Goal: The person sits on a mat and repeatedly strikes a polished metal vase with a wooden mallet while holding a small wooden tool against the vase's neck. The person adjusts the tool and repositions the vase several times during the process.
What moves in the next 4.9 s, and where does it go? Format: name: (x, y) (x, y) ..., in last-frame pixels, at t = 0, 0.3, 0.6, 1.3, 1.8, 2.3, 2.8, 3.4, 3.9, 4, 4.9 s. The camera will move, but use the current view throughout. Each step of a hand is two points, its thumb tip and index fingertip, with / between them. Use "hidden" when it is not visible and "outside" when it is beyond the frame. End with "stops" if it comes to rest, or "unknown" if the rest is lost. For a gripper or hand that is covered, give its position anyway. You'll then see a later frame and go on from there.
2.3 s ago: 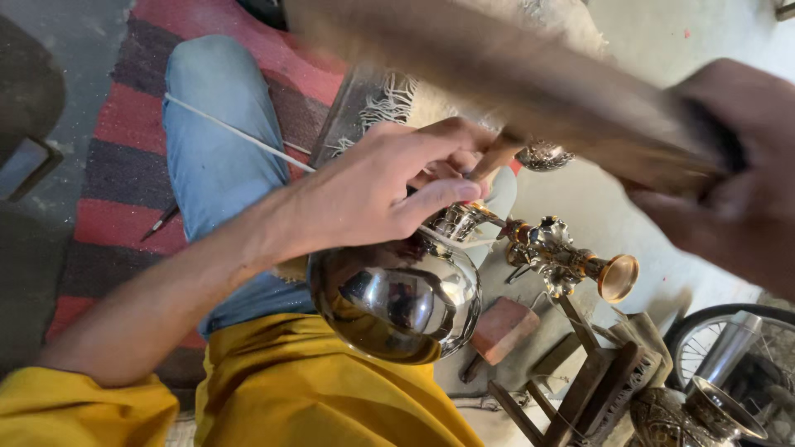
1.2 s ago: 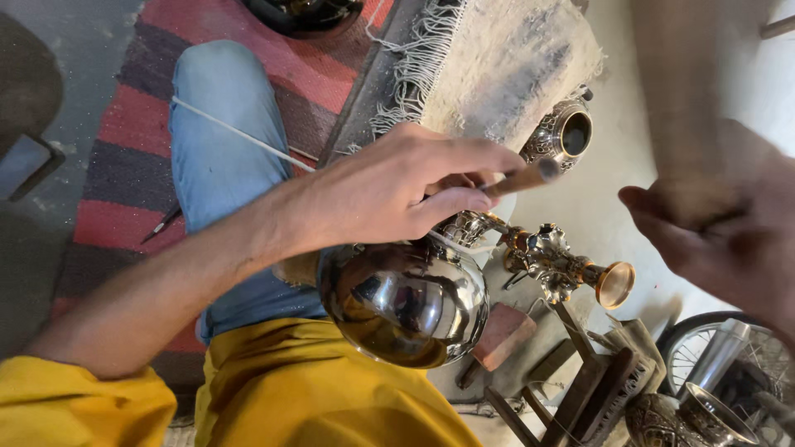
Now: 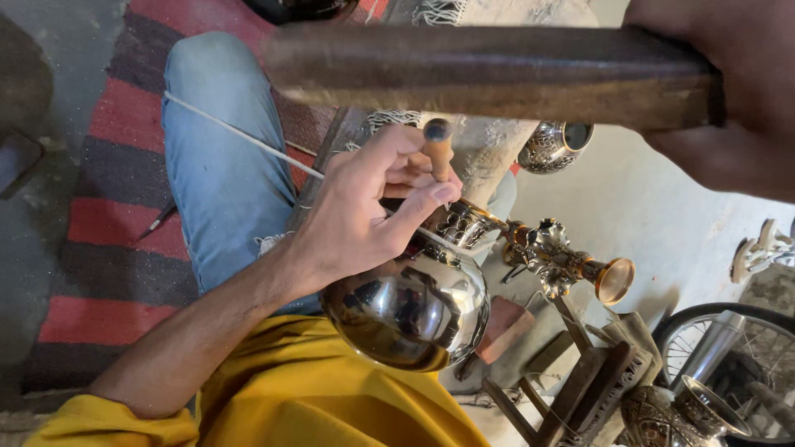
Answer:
dark wooden mallet stick: (497, 75) (627, 39) (516, 90) (742, 90) (600, 63) (476, 47) outside (571, 231) (503, 211) (538, 198) (571, 120)
small wooden-handled chisel: (440, 159) (435, 161) (453, 160) (499, 188) (481, 163) (428, 132) (412, 137) (258, 149) (401, 148) (467, 153) (497, 198)
polished round metal vase: (407, 296) (407, 296) (407, 296) (407, 296) (407, 296) (407, 296) (407, 296) (403, 273) (394, 281) (392, 288) (392, 288)
left hand: (446, 192)/(437, 160) (447, 191)/(431, 157) (455, 195)/(452, 158) (471, 202)/(536, 165) (458, 189)/(483, 151) (430, 167)/(434, 138) (424, 168)/(408, 149) (282, 129)/(251, 97) (416, 198)/(415, 102) (460, 192)/(488, 116) (484, 224)/(512, 168)
right hand: (636, 135)/(629, 90) (611, 132)/(607, 103) (638, 152)/(645, 124) (648, 225)/(684, 209) (641, 176)/(683, 142) (615, 105)/(625, 56) (571, 89)/(571, 26) (518, 309)/(510, 272) (448, 260)/(450, 247) (468, 254)/(481, 244) (597, 171)/(610, 179)

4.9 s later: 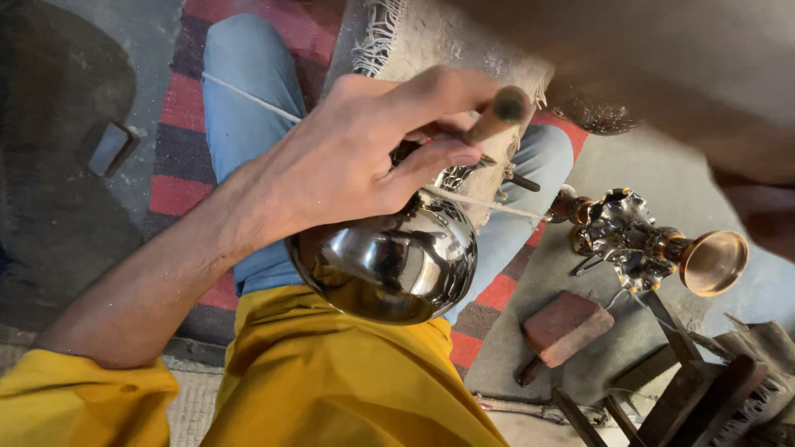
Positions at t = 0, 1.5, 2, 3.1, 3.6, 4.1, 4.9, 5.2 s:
dark wooden mallet stick: (646, 62) (723, 37) (511, 26) (596, 41) outside outside outside (549, 46)
small wooden-handled chisel: (484, 128) (521, 108) (472, 111) (499, 105) (545, 150) (536, 121) (456, 90) (457, 111)
left hand: (475, 162)/(497, 88) (500, 144)/(539, 76) (462, 151)/(466, 99) (476, 146)/(505, 74) (480, 152)/(574, 121) (493, 146)/(559, 95) (449, 129)/(451, 81) (452, 148)/(449, 116)
right hand: (686, 123)/(708, 132) (669, 127)/(686, 128) (677, 110)/(698, 100) (698, 137)/(742, 104) (703, 192)/(728, 199) (705, 155)/(736, 141) (712, 65)/outside (763, 85)/(766, 10)

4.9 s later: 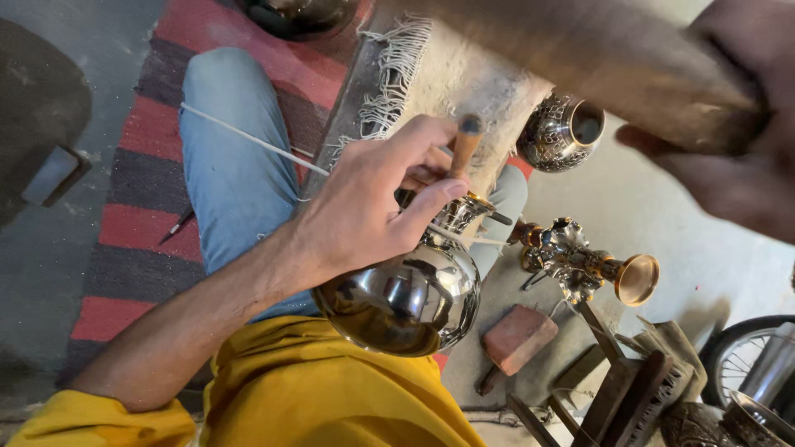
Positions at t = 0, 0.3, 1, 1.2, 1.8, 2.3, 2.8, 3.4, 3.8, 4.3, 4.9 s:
dark wooden mallet stick: (596, 60) (518, 116) (443, 71) (493, 72) (768, 121) (739, 98) (613, 62) (470, 39) (492, 29) (434, 72) (603, 75)
small wooden-handled chisel: (461, 156) (458, 171) (457, 167) (477, 170) (517, 182) (515, 197) (492, 156) (443, 150) (437, 155) (445, 164) (501, 175)
left hand: (456, 188)/(456, 147) (454, 201)/(452, 174) (456, 194)/(453, 164) (460, 196)/(478, 155) (493, 195)/(559, 162) (484, 199)/(544, 176) (473, 188)/(504, 138) (447, 183)/(443, 144) (440, 186)/(433, 148) (445, 192)/(451, 161) (479, 200)/(541, 157)
right hand: (637, 149)/(657, 85) (666, 164)/(667, 115) (644, 161)/(653, 98) (649, 179)/(681, 119) (669, 237)/(677, 249) (630, 236)/(647, 234) (626, 176)/(667, 135) (597, 135)/(618, 76) (574, 134)/(584, 61) (610, 144)/(602, 82) (639, 206)/(680, 172)

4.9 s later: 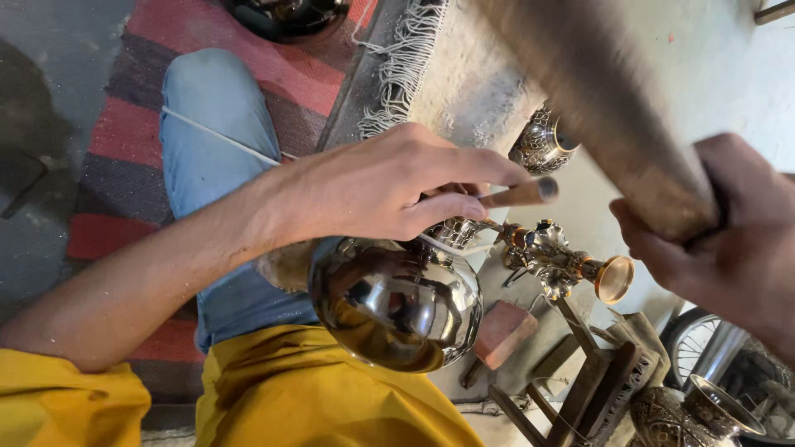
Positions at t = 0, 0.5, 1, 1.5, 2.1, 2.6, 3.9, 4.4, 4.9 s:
dark wooden mallet stick: (596, 93) (717, 108) (515, 111) (521, 35) (477, 84) (470, 69) (598, 234) (605, 219) (626, 211)
small wooden-handled chisel: (509, 196) (512, 207) (475, 181) (438, 157) (428, 158) (437, 156) (528, 194) (534, 231) (531, 212)
left hand: (487, 218)/(551, 181) (482, 218)/(533, 187) (454, 205)/(465, 185) (443, 193)/(439, 154) (436, 188)/(423, 154) (438, 185)/(441, 150) (493, 215)/(534, 180) (504, 236)/(560, 224) (498, 227)/(535, 206)
right hand: (627, 219)/(665, 188) (644, 231)/(666, 239) (646, 172)/(657, 136) (599, 131)/(606, 78) (649, 121)/(624, 71) (630, 133)/(634, 93) (495, 276)/(504, 270) (523, 240)/(529, 251) (558, 231)/(570, 225)

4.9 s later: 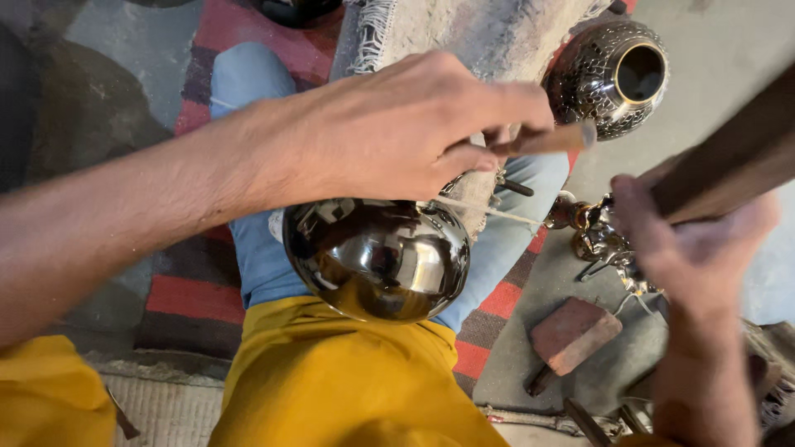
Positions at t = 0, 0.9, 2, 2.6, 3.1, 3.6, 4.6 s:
dark wooden mallet stick: (727, 155) (542, 59) (764, 187) (740, 174) (546, 42) (553, 37) outside
small wooden-handled chisel: (537, 143) (454, 129) (532, 136) (533, 152) (456, 107) (442, 111) (496, 73)
left hand: (496, 166)/(540, 132) (452, 159)/(442, 118) (483, 162)/(555, 114) (482, 158)/(546, 135) (447, 140)/(449, 97) (438, 148)/(429, 113) (478, 125)/(515, 30)
right hand: (622, 192)/(639, 183) (665, 107)/(683, 133) (692, 191)/(687, 218) (651, 188)/(671, 192) (667, 91)/(697, 101) (690, 90)/(722, 93) (699, 145)/(721, 137)

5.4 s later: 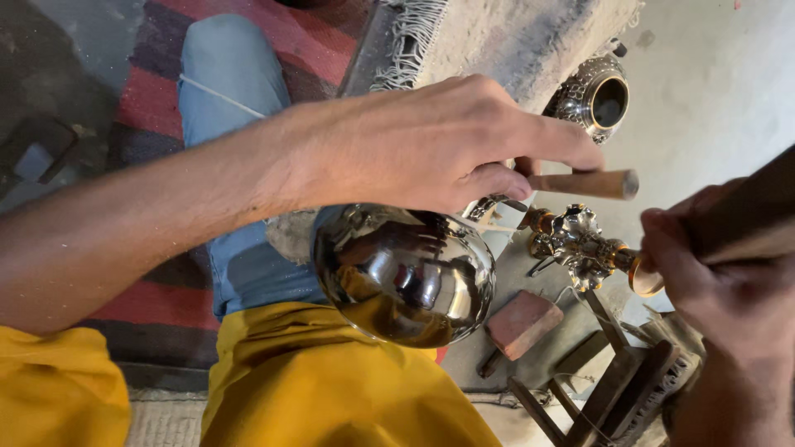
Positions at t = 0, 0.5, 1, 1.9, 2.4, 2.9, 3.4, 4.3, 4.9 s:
dark wooden mallet stick: (745, 217) (556, 68) (529, 33) (616, 60) (621, 146) (725, 12) (536, 40) (518, 60) outside
small wooden-handled chisel: (571, 184) (516, 137) (473, 123) (516, 131) (519, 167) (487, 108) (447, 108) (456, 109) (504, 122)
left hand: (530, 196)/(601, 168) (494, 172)/(519, 106) (469, 157)/(475, 108) (496, 167)/(544, 102) (498, 186)/(553, 159) (479, 150)/(518, 86) (443, 146)/(453, 104) (452, 133)/(465, 99) (464, 152)/(523, 95)
right hand: (653, 223)/(673, 229) (678, 143)/(702, 121) (697, 109)/(714, 53) (706, 193)/(734, 145) (692, 232)/(730, 210) (698, 142)/(739, 132) (704, 92)/(692, 28) (694, 82)/outside (748, 206)/(772, 161)

